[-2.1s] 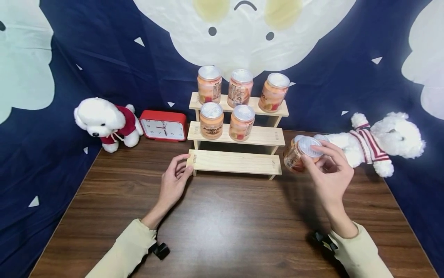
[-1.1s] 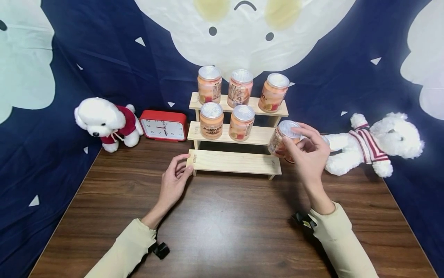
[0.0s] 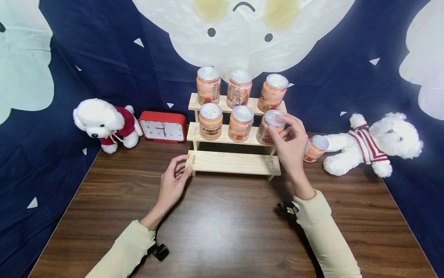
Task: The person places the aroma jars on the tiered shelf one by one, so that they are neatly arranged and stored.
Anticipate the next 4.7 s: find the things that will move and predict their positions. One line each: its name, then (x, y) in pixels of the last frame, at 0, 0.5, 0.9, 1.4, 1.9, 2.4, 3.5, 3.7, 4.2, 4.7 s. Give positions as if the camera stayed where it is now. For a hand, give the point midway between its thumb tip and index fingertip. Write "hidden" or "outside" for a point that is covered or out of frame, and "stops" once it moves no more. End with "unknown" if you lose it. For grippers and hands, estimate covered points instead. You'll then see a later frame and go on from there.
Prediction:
right hand: (268, 122) (269, 122) (271, 123) (282, 124) (290, 130) (293, 135) (291, 142) (291, 142) (291, 144) (294, 141)

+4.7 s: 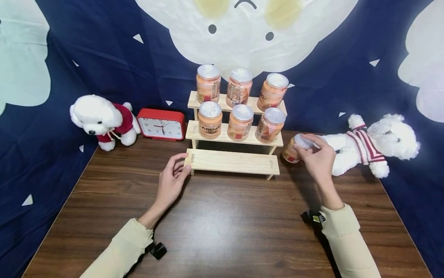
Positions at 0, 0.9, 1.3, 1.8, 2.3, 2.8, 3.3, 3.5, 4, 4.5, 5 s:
peach-colored aroma jar: (296, 149) (293, 151) (279, 157) (260, 158) (244, 158) (232, 157) (224, 153) stops
right hand: (293, 140) (290, 144) (274, 152) (256, 155) (237, 156) (223, 155) (216, 152) (215, 151) (213, 151) (223, 149) (249, 145)

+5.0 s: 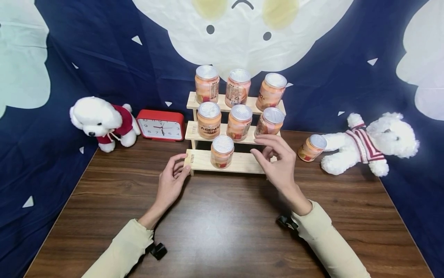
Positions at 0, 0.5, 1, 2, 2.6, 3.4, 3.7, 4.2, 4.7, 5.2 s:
peach-colored aroma jar: (312, 148) (312, 148) (312, 148) (312, 147) (310, 150) (308, 150) (307, 149) (298, 153) (279, 161) (264, 162)
right hand: (248, 144) (278, 138) (301, 138) (308, 139) (307, 144) (306, 142) (307, 142) (297, 147) (276, 157) (260, 160)

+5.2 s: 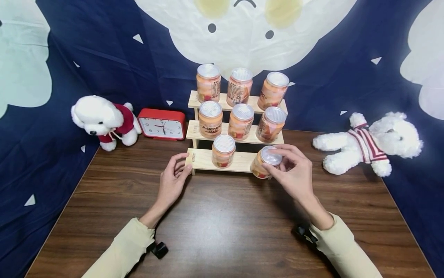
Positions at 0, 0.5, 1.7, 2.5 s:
peach-colored aroma jar: (266, 162) (259, 160) (253, 154) (253, 153)
right hand: (262, 159) (254, 156) (247, 151) (269, 152)

